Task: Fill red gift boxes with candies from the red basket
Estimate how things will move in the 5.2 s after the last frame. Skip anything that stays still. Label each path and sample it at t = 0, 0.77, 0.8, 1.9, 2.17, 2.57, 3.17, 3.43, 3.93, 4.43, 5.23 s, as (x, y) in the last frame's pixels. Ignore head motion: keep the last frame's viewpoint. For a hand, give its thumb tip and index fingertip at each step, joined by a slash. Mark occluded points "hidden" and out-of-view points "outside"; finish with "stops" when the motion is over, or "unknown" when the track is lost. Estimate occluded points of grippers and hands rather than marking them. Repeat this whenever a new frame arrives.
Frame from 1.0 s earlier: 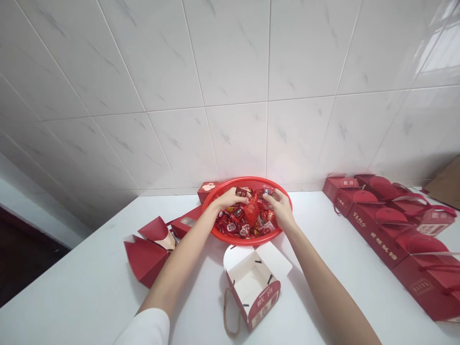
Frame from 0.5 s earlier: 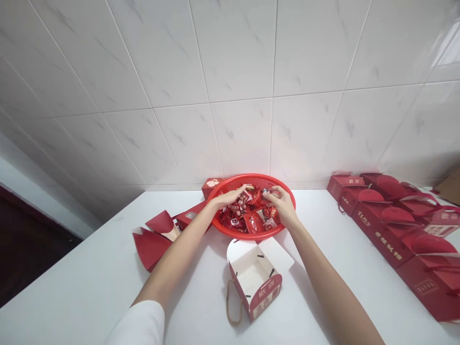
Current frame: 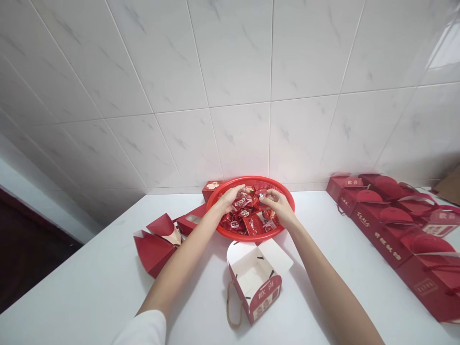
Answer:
left hand: (246, 184)/(249, 193) (255, 197)/(253, 193) (254, 198)/(252, 191) (256, 199)/(256, 199) (255, 198)/(254, 201) (252, 200)/(255, 198) (252, 199)/(249, 206) (249, 199)/(245, 205) (249, 198)/(240, 205) (248, 199)/(247, 207) unknown
right hand: (258, 197)/(262, 196) (257, 200)/(258, 194) (257, 199)/(258, 193) (254, 204)/(254, 198) (255, 204)/(256, 198) (256, 206)/(257, 200) (254, 208)/(254, 200) (254, 207)/(256, 198) (255, 203)/(259, 199) stops

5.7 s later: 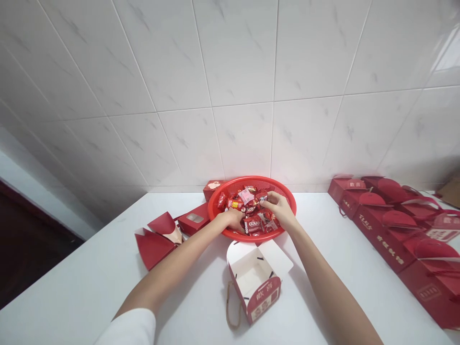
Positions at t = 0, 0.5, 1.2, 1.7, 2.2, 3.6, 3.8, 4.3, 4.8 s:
left hand: (243, 235)/(244, 225) (243, 230)/(246, 226) (252, 200)/(249, 195) (252, 201)/(251, 194) (256, 204)/(253, 194) (253, 198)/(254, 201) (253, 198)/(254, 202) (253, 202)/(251, 193) (251, 203)/(250, 193)

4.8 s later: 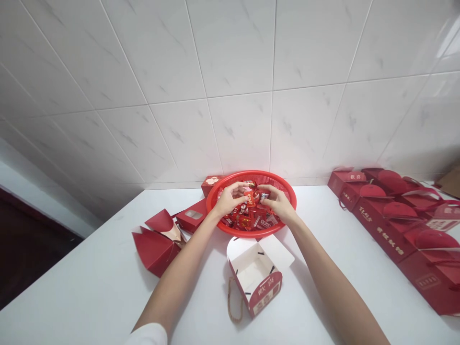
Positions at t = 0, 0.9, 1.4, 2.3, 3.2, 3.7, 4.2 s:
left hand: (250, 200)/(248, 189) (251, 200)/(249, 195) (253, 205)/(253, 196) (236, 213)/(243, 211) (235, 220)/(240, 220) (233, 217)/(238, 217) (230, 223)/(238, 216)

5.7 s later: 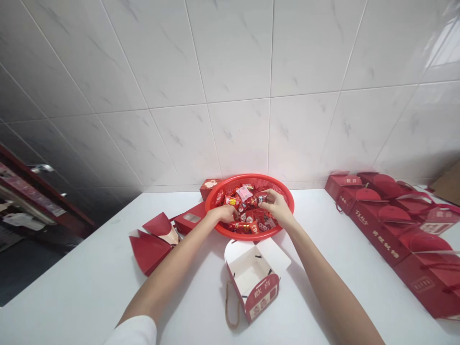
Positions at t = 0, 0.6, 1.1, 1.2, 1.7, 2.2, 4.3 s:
handful of red wrapped candies: (262, 199) (261, 199) (261, 199) (261, 200) (261, 198) (260, 201) (269, 193)
left hand: (229, 224)/(237, 223) (229, 226)/(235, 227) (230, 227)/(230, 226) (235, 224)/(232, 222) (247, 197)/(245, 196) (248, 208)/(249, 192) unknown

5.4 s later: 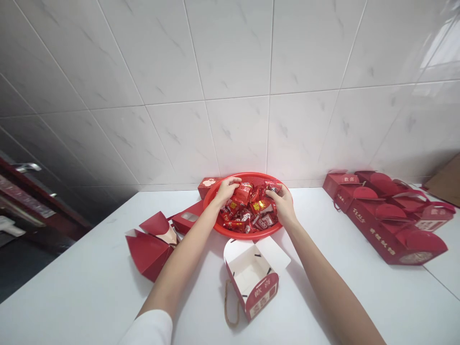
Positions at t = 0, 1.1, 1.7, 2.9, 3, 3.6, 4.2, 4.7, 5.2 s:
handful of red wrapped candies: (273, 189) (272, 189) (272, 189) (274, 188) (277, 188) (277, 190) (276, 189) (272, 235) (258, 307)
left hand: (238, 186)/(242, 181) (243, 213)/(248, 204) (247, 217)/(254, 215) (254, 190)/(259, 199) (255, 203)/(262, 207) (252, 230)/(255, 231) (252, 208)/(259, 209) (242, 232)/(244, 236) (232, 269)/(237, 251)
right hand: (266, 190)/(270, 186) (265, 191)/(269, 188) (265, 191)/(269, 187) (266, 190)/(270, 186) (268, 189)/(272, 186) (268, 189)/(272, 186) (268, 188)/(271, 186) (268, 240)/(254, 232) (254, 259)/(238, 230)

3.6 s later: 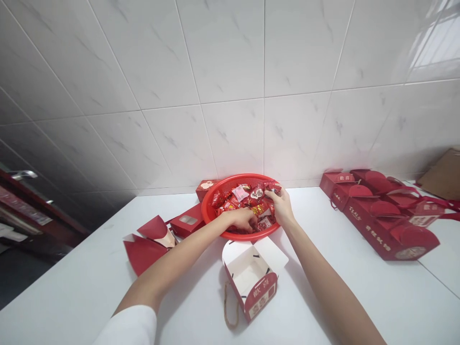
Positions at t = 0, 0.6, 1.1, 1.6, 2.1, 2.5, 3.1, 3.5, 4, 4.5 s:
red gift box with rope handles: (251, 281) (251, 281) (251, 281) (253, 284) (262, 288) (263, 294) (259, 294) (261, 299) (274, 284) (280, 288)
handful of red wrapped candies: (273, 191) (273, 190) (268, 235) (254, 305) (254, 305) (254, 305) hidden hidden hidden hidden
left hand: (250, 232)/(254, 232) (250, 209)/(257, 210) (239, 234)/(242, 237) (231, 270)/(235, 252) (241, 289)/(243, 261) (255, 283)/(260, 250) (250, 279)/(263, 245) (258, 280)/(260, 263) (276, 296)/(281, 259) (277, 300)/(286, 271)
right hand: (265, 190)/(269, 187) (265, 189)/(268, 187) (265, 240)/(251, 232) (252, 259)/(235, 232) (275, 277)/(283, 263) (266, 321)/(258, 269) (272, 312)/(261, 281) (265, 294)/(266, 265) (284, 270)/(281, 254) (322, 251)/(319, 241)

